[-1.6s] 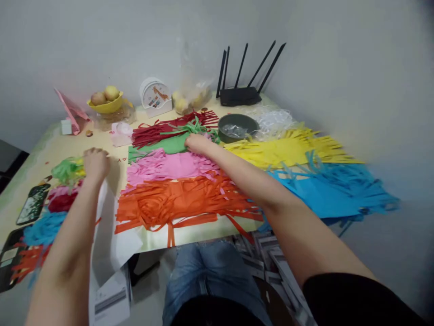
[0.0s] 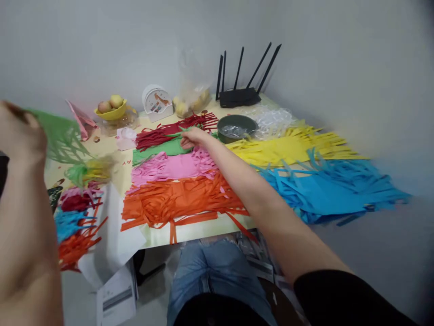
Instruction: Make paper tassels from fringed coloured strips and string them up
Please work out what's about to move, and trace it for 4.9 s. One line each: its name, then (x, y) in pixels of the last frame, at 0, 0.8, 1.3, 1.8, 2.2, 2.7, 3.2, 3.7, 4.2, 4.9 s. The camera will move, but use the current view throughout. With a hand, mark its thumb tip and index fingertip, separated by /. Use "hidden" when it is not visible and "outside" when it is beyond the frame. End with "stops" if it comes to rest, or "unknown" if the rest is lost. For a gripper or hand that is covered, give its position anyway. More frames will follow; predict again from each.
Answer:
green fringed paper sheet (tassel): (58, 136) (167, 161) (176, 183) (182, 185) (183, 184) (189, 183) (189, 186) (187, 184) (189, 186) (189, 187)
left hand: (43, 117)/(37, 111) (159, 187)/(156, 186) (152, 210)/(145, 218) (167, 216)/(155, 217) (162, 221)/(158, 205) (194, 208)/(180, 210) (166, 212)/(173, 214) (178, 206)/(167, 209) (179, 209)/(174, 198) (182, 210)/(177, 206)
right hand: (180, 133)/(178, 139) (199, 180)/(193, 180) (236, 192)/(211, 203) (220, 209)/(220, 205) (213, 197)/(222, 197) (216, 199)/(224, 198) (239, 197)/(223, 202) (221, 198)/(217, 192) (222, 203)/(213, 194) (214, 197)/(204, 192)

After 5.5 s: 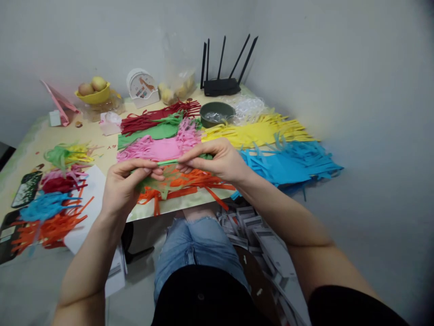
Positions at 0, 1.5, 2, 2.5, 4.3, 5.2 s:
green fringed paper sheet (tassel): (167, 164) (149, 157) (128, 173) (105, 191) (178, 190) hidden
left hand: (155, 168)/(154, 166) (147, 138)/(150, 137) unknown
right hand: (184, 163)/(177, 164) (151, 136)/(151, 134) (201, 95)/(200, 99) (206, 110)/(209, 108) (137, 196)/(142, 193) (143, 189)/(135, 180)

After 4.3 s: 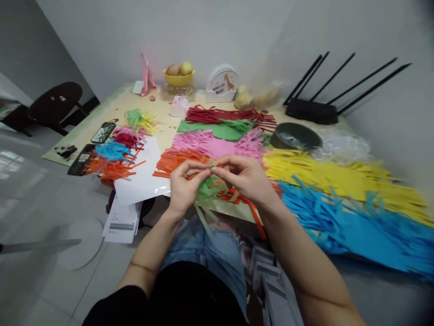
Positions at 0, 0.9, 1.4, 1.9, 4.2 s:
green fringed paper sheet (tassel): (209, 187) hidden hidden (143, 115) (143, 115)
right hand: (210, 171)/(210, 171) (212, 168)/(205, 157) (412, 118)/(394, 123) outside unknown

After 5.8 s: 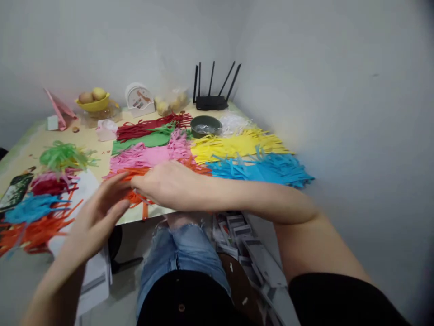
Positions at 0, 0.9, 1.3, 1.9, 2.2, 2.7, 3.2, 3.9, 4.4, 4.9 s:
thin white ribbon: (139, 192) (178, 157) (179, 158) (160, 176) (146, 187) (142, 190) (138, 199) (139, 213) (143, 211) (146, 207)
orange paper tassel: hidden hidden hidden hidden hidden hidden hidden (44, 234) (38, 215) outside
right hand: (143, 184)/(144, 186) (203, 131)/(204, 127) (215, 121)/(213, 123) (157, 170)/(159, 168) (151, 187)/(152, 189) (145, 182)/(147, 186) (145, 204)/(148, 208) (134, 197)/(140, 200) (139, 196)/(143, 198) (141, 194)/(142, 194)

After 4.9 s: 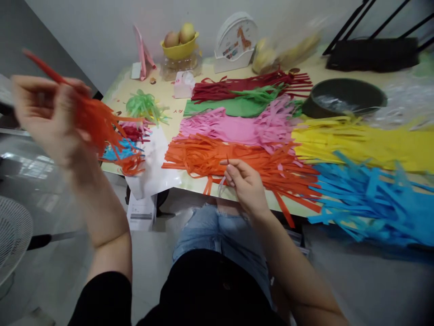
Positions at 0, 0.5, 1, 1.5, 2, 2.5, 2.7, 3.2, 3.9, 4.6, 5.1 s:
thin white ribbon: (223, 181) (237, 185) (236, 184) (240, 184) (239, 183) (250, 160) (254, 164) (254, 158) (236, 144) (244, 147) (237, 149)
orange paper tassel: (92, 116) (229, 178) (229, 176) (236, 176) (251, 176) (230, 177) (237, 177) stops
blue paper tassel: hidden hidden hidden hidden hidden hidden (122, 148) (122, 137) (229, 138) (231, 150) (226, 149)
left hand: (85, 89)/(60, 99) (218, 168)/(211, 161) (214, 164)/(210, 159) (215, 164)/(212, 157) (217, 164)/(214, 159) (218, 177)/(217, 174) (168, 154)/(170, 155) (123, 125)/(120, 126) (221, 140)/(224, 129) (227, 145)/(221, 136) (224, 144)/(222, 138)
right hand: (225, 165)/(220, 165) (225, 171)/(225, 176) (227, 168)/(228, 172) (231, 167)/(232, 169) (230, 166)/(229, 168) (271, 139)/(264, 148) (294, 129)/(288, 138) (285, 118)/(283, 123) (234, 136)/(227, 137) (244, 141)/(236, 137) (237, 146)/(230, 149)

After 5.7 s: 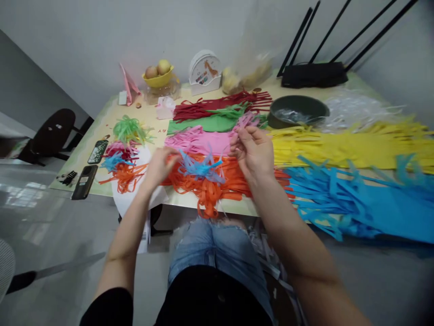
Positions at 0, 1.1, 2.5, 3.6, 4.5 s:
thin white ribbon: (231, 149) (218, 148) (207, 155) (221, 153) (195, 144)
blue paper tassel: (201, 168) (214, 166) stops
dark red paper tassel: (121, 152) (142, 132) (195, 155) (190, 168) (190, 168)
left hand: (171, 158)/(173, 156) (161, 132)/(156, 125) (200, 152)/(199, 148) unknown
right hand: (239, 129)/(240, 135) (212, 137)/(214, 137) (203, 147)/(203, 139) (234, 125)/(237, 127) (192, 136)/(190, 136)

